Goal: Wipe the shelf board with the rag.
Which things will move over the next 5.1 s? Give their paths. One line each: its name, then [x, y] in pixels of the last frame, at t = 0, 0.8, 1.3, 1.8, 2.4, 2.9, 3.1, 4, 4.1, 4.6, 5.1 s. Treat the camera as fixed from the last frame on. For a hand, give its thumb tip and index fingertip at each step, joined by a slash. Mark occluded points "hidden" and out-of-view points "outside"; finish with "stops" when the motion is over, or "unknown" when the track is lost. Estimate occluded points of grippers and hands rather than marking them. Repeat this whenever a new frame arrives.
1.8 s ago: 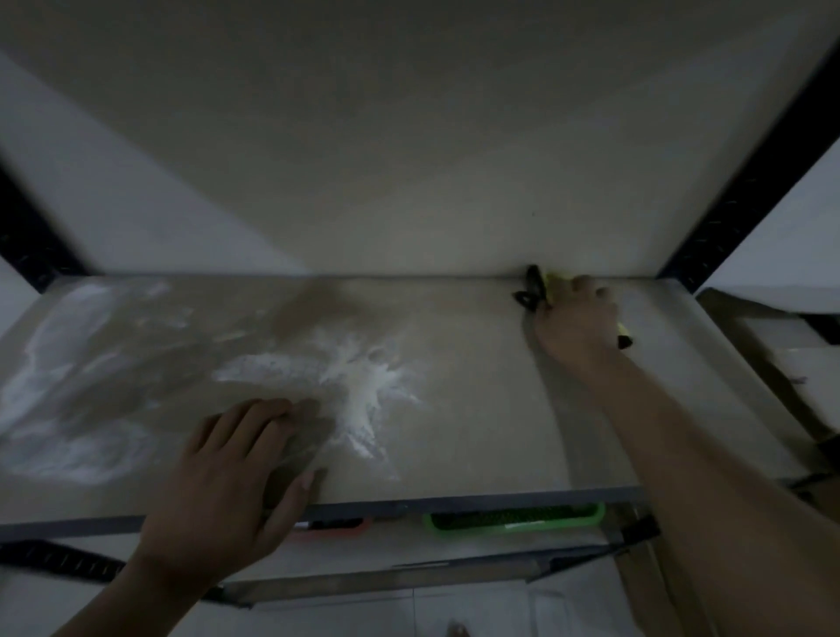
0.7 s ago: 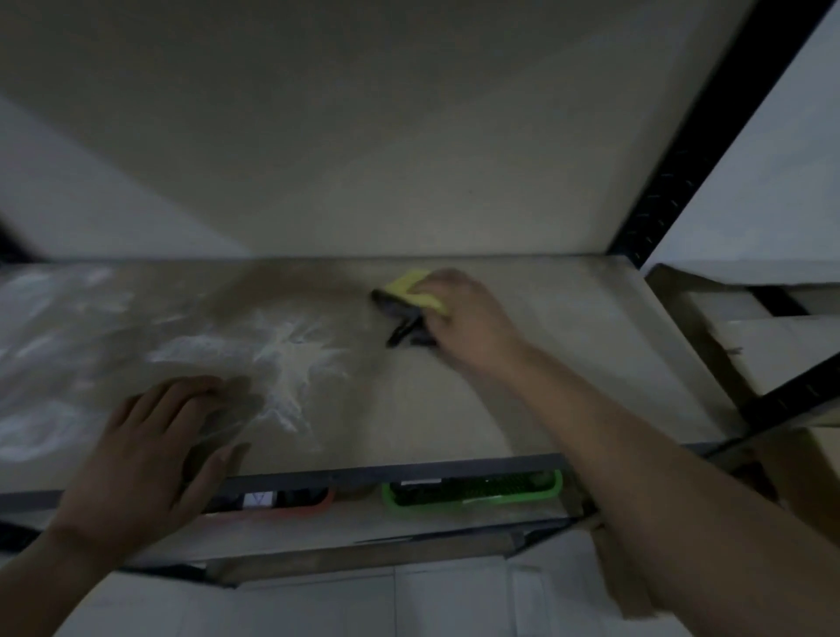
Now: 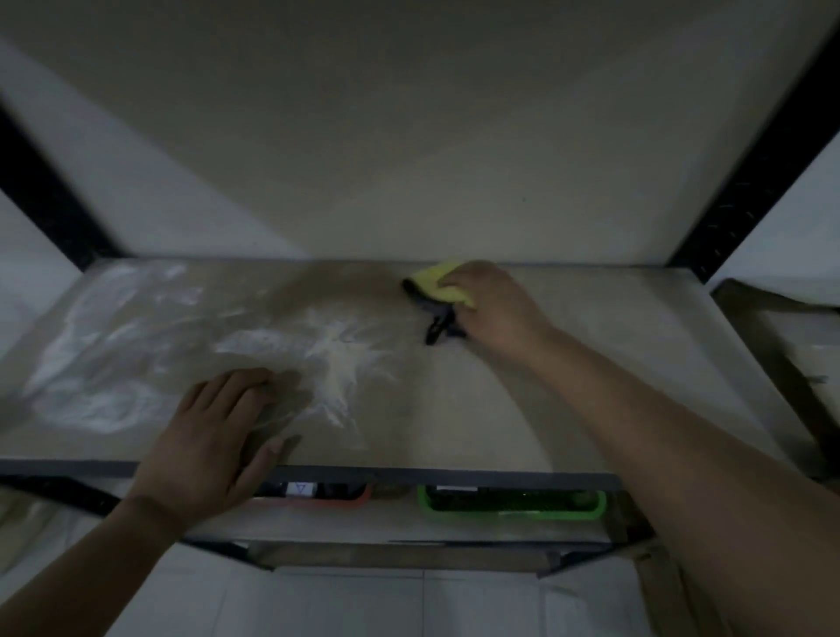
yellow and grey rag: [438, 292] [442, 293] [447, 342] [437, 362] [375, 334] [288, 329] [450, 300] [453, 281] [363, 300] [272, 295] [272, 301]
left hand: [283, 425]/[268, 399] [285, 432]/[274, 400] [187, 448]/[177, 383] [175, 440]/[191, 380] [182, 451]/[200, 372] [184, 454]/[204, 376] stops
right hand: [453, 310]/[440, 284] [434, 327]/[445, 304] [438, 364]/[462, 344] [421, 374]/[453, 349] [356, 353]/[388, 317] [307, 346]/[304, 318] [453, 311]/[469, 286] [448, 308]/[466, 285] [368, 323]/[376, 301] [288, 313]/[290, 289] [287, 304]/[280, 290]

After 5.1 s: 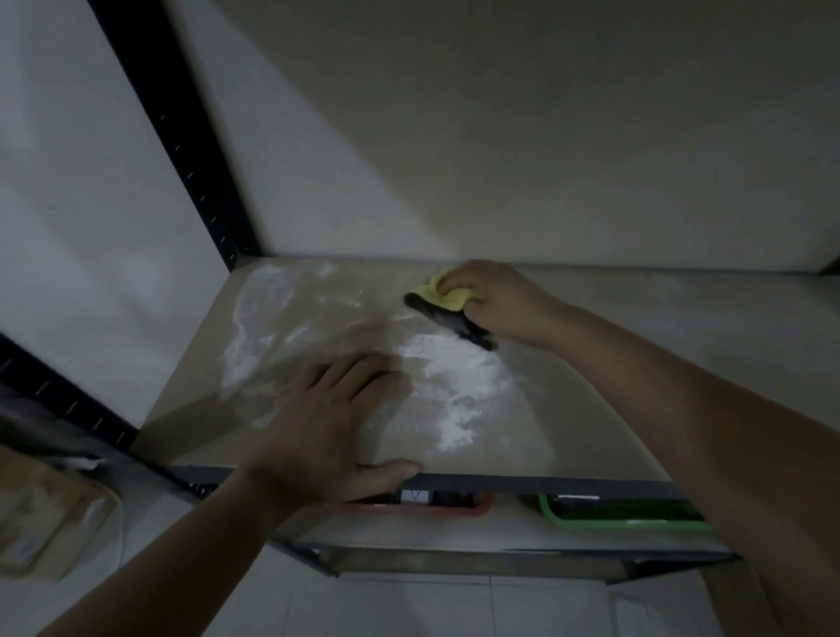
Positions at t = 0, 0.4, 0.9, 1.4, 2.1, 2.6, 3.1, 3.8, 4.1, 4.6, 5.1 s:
yellow and grey rag: [446, 303] [453, 276] [624, 286] [596, 297] [422, 287] [398, 292] [567, 350] [540, 299] [405, 320] [429, 297] [439, 294]
left hand: [414, 466]/[397, 379] [414, 464]/[396, 377] [414, 461]/[399, 381] [416, 464]/[403, 383] [415, 463]/[403, 381] [414, 463]/[400, 380] [285, 408]/[288, 356] [279, 400]/[255, 363] [279, 401]/[257, 363] [278, 402]/[264, 363] [276, 404]/[266, 370]
right hand: [472, 307]/[448, 292] [464, 286]/[445, 264] [617, 304]/[622, 294] [596, 308]/[608, 304] [427, 307]/[422, 292] [422, 294]/[399, 280] [572, 368]/[590, 357] [528, 302]/[554, 307] [418, 317]/[404, 311] [439, 313]/[428, 297] [442, 321]/[437, 304]

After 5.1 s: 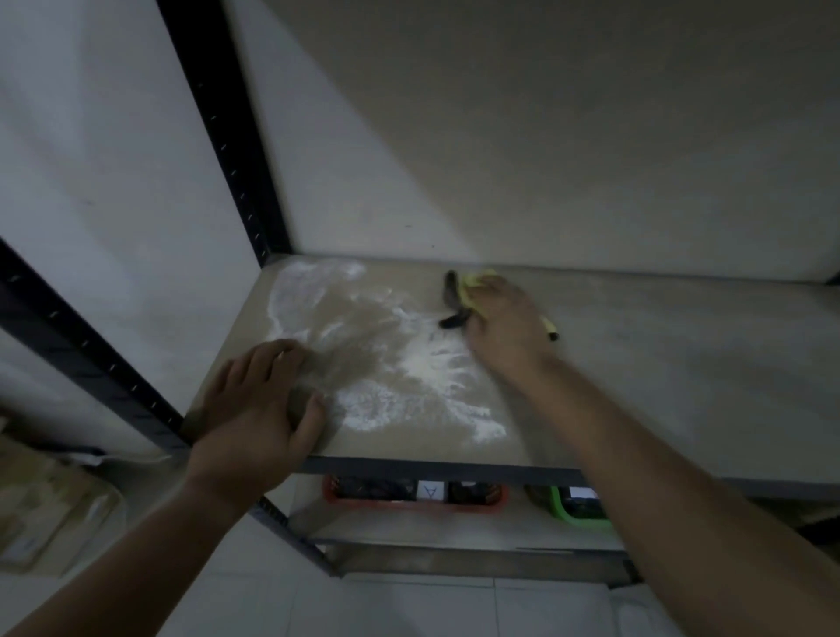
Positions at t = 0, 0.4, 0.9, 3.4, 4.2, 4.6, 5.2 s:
yellow and grey rag: [467, 294] [480, 276] [561, 274] [458, 329] [559, 319] [543, 399] [544, 319]
right hand: [471, 320]/[463, 304] [483, 290]/[485, 287] [574, 282]/[567, 264] [481, 334]/[463, 319] [576, 339]/[563, 311] [548, 430]/[545, 354] [534, 335]/[566, 325]

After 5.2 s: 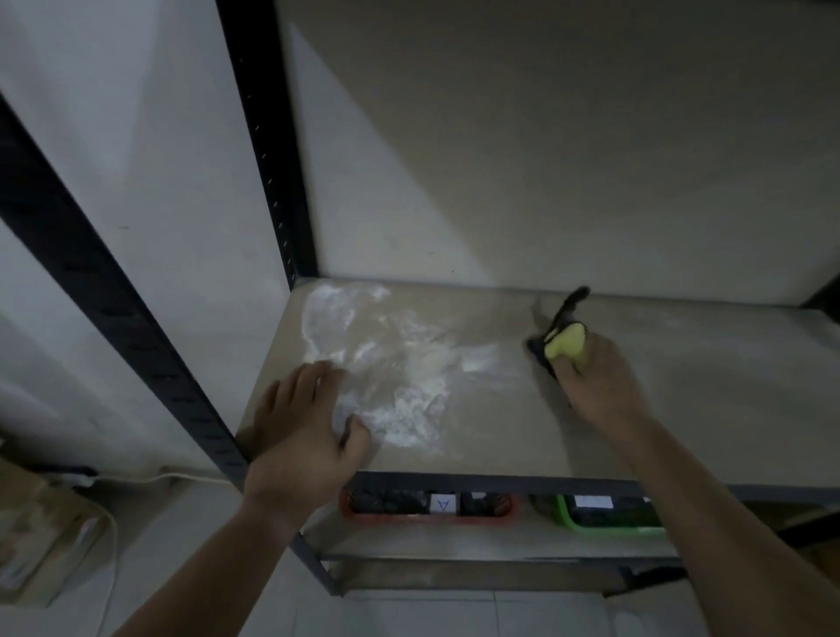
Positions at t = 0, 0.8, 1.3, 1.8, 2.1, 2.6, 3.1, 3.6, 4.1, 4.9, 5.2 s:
yellow and grey rag: [562, 341] [477, 340] [661, 308] [614, 293] [465, 303] [449, 304] [451, 340] [469, 299] [626, 306] [625, 328] [439, 337]
right hand: [555, 356]/[580, 346] [488, 352]/[476, 317] [661, 305]/[663, 314] [615, 295]/[620, 290] [470, 325]/[461, 321] [447, 340]/[439, 334] [460, 354]/[438, 331] [475, 312]/[472, 303] [635, 313]/[633, 310] [626, 334]/[626, 329] [442, 346]/[429, 324]

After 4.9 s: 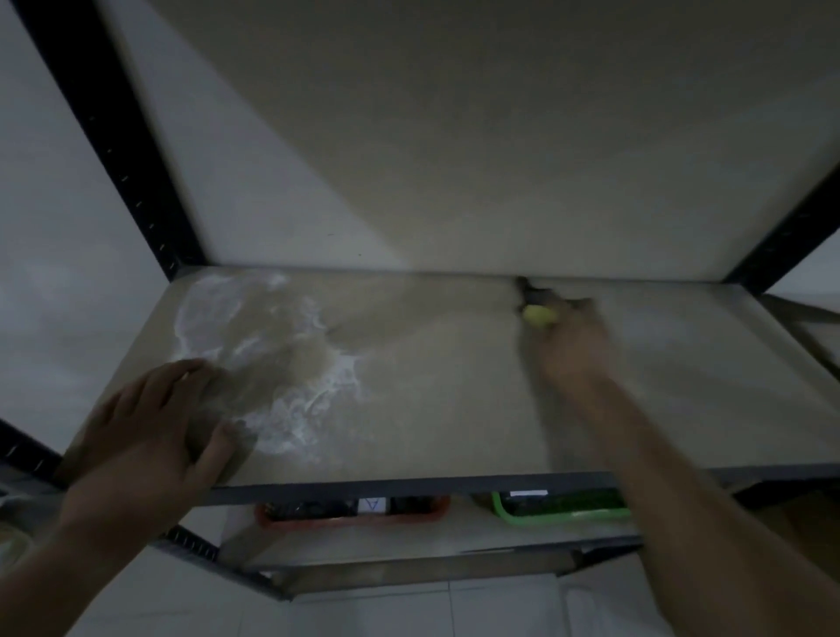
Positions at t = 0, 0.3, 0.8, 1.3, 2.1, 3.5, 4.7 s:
yellow and grey rag: [541, 310] [325, 328] [589, 296] [382, 301] [407, 341] [223, 342] [257, 344]
left hand: [232, 422]/[216, 383] [231, 423]/[213, 382] [233, 424]/[217, 382] [222, 427]/[216, 383] [142, 516]/[144, 523] outside [17, 402]/outside
right hand: [541, 316]/[544, 311] [325, 337]/[317, 313] [574, 298]/[584, 292] [390, 315]/[375, 292] [404, 355]/[423, 326] [232, 355]/[223, 353] [270, 364]/[262, 341]

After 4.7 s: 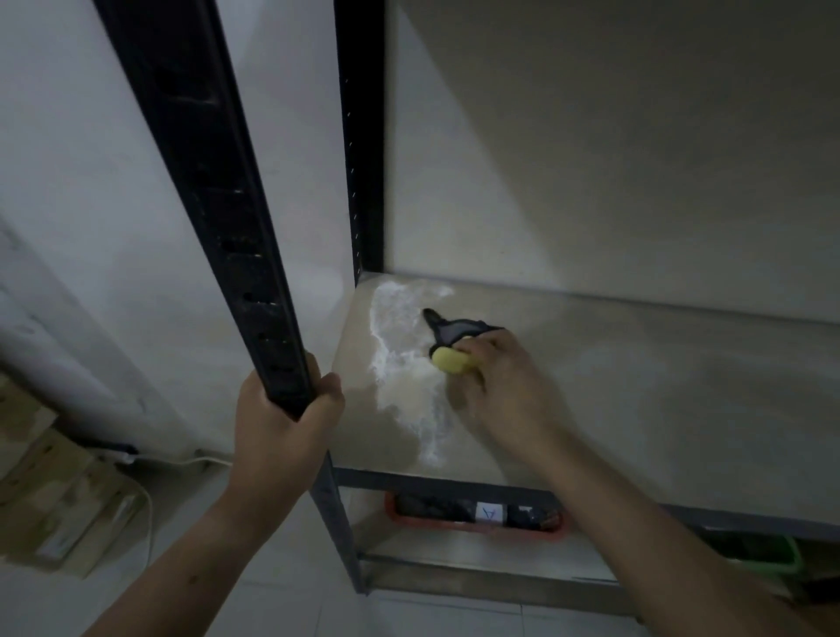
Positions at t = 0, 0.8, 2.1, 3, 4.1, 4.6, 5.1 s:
yellow and grey rag: [454, 349] [372, 298] [486, 462] [393, 320] [591, 295] [581, 297] [458, 294]
left hand: [332, 382]/[302, 408] [334, 382]/[304, 400] [330, 379]/[300, 404] [335, 385]/[301, 399] [335, 381]/[310, 394] [317, 381]/[304, 381] [332, 375]/[315, 386]
right hand: [468, 369]/[455, 347] [393, 305]/[363, 292] [514, 454]/[481, 455] [394, 335]/[395, 319] [567, 311]/[581, 305] [588, 297]/[590, 296] [475, 285]/[473, 270]

